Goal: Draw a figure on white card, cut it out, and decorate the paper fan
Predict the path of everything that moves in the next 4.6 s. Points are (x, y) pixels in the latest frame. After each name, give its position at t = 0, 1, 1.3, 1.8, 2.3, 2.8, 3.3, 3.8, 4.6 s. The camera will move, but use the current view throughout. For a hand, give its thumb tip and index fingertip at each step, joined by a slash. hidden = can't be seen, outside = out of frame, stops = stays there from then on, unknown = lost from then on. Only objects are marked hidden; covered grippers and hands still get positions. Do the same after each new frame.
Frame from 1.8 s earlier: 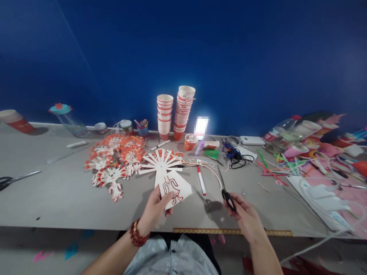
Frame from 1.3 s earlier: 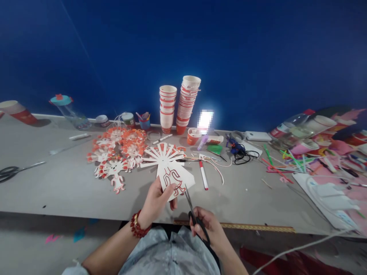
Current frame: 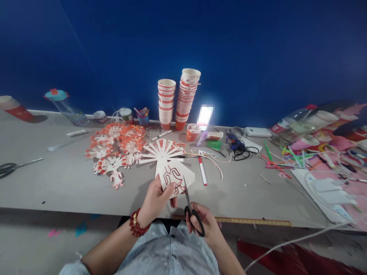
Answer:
white card with red figure drawing: (176, 179) (177, 178) (177, 177) (180, 175) (180, 175) (183, 177) (184, 178) stops
left hand: (177, 181)/(176, 182) (176, 181)/(175, 181) (176, 181)/(174, 181) (174, 178)/(174, 176) (178, 187)/(180, 194) (178, 188)/(181, 195) stops
right hand: (191, 216)/(191, 222) (193, 217)/(192, 223) (192, 217)/(192, 223) (192, 220)/(192, 224) (191, 222)/(192, 224) (192, 223)/(196, 224) (194, 224)/(199, 223) (192, 223)/(201, 222) (191, 224)/(199, 223)

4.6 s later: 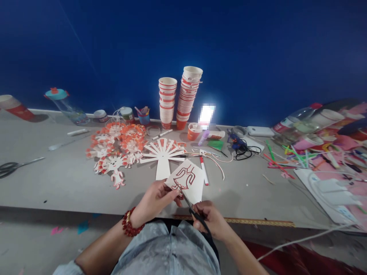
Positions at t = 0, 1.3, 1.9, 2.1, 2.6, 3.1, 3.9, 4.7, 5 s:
black-handled scissors: (194, 212) (193, 210) (192, 210) (192, 210) (190, 211) (188, 212) (188, 211) stops
left hand: (182, 190)/(182, 195) (183, 192)/(183, 194) (181, 191)/(182, 195) (180, 190)/(181, 194) (182, 189)/(182, 194) (182, 189)/(182, 194) (180, 188)/(181, 196) (181, 189)/(182, 195) (175, 181)/(178, 173)
right hand: (192, 225)/(201, 223) (192, 222)/(202, 222) (192, 222)/(200, 222) (192, 222)/(198, 220) (193, 224)/(190, 221) (189, 221)/(187, 221) (186, 217)/(189, 220) (187, 216)/(190, 219) (188, 220)/(190, 222)

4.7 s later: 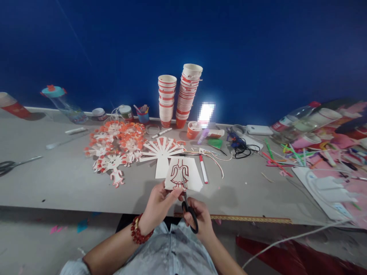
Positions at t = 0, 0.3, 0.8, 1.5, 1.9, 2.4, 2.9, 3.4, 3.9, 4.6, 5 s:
white card with red figure drawing: (183, 174) (181, 175) (180, 177) (181, 177) (180, 178) (181, 179) stops
left hand: (181, 188)/(182, 193) (175, 179)/(178, 172) (176, 181)/(179, 177) (176, 181)/(179, 179) (177, 181)/(179, 178) (176, 182)/(180, 178) (177, 182)/(181, 181) (178, 186)/(182, 184) (180, 187)/(185, 184) stops
right hand: (186, 214)/(190, 217) (188, 218)/(190, 220) (191, 223)/(189, 220) (191, 221)/(191, 221) (192, 222)/(191, 221) (191, 223)/(190, 220) (191, 223)/(189, 220) (192, 219)/(185, 218) (190, 215)/(183, 215) stops

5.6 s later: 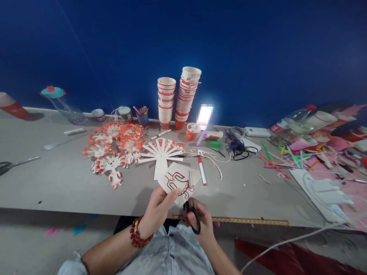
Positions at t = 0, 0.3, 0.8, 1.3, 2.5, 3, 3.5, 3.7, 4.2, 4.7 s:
white card with red figure drawing: (178, 182) (178, 182) (180, 180) (177, 179) (181, 181) (181, 181) (183, 181) stops
left hand: (179, 187)/(184, 186) (178, 188)/(184, 186) (177, 186)/(182, 183) (173, 180)/(174, 172) (179, 182)/(178, 180) (180, 182)/(180, 181) (180, 182)/(182, 180) (180, 181)/(180, 178) (181, 178)/(177, 176) (181, 178)/(177, 176)
right hand: (190, 214)/(188, 220) (189, 214)/(188, 220) (190, 215)/(191, 220) (188, 220)/(189, 225) (193, 221)/(195, 226) (194, 220)/(194, 225) (195, 220)/(198, 226) (195, 219)/(197, 225) (195, 222)/(195, 228) (194, 222)/(194, 228)

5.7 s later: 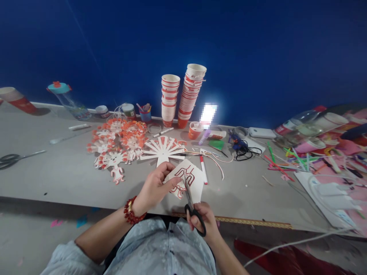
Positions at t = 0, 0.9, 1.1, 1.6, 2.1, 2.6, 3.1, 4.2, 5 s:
right hand: (191, 220)/(193, 227) (190, 218)/(191, 225) (189, 216)/(189, 219) unknown

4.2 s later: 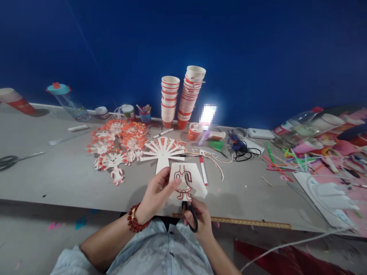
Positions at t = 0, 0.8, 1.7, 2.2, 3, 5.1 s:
white card with red figure drawing: (186, 182) (186, 184) (186, 186) (188, 189) (188, 190) (193, 196)
black-handled scissors: (188, 206) (189, 210) (190, 213) (194, 217) (195, 219) (196, 226)
left hand: (181, 179)/(181, 174) (181, 180)/(182, 177) (181, 178)/(179, 181) (184, 180)/(180, 184) (182, 176)/(179, 180) (184, 181)/(178, 188)
right hand: (187, 213)/(187, 220) (186, 214)/(182, 215) (187, 214)/(184, 217) (188, 212)/(183, 212) (188, 214)/(187, 217) (185, 213)/(188, 204)

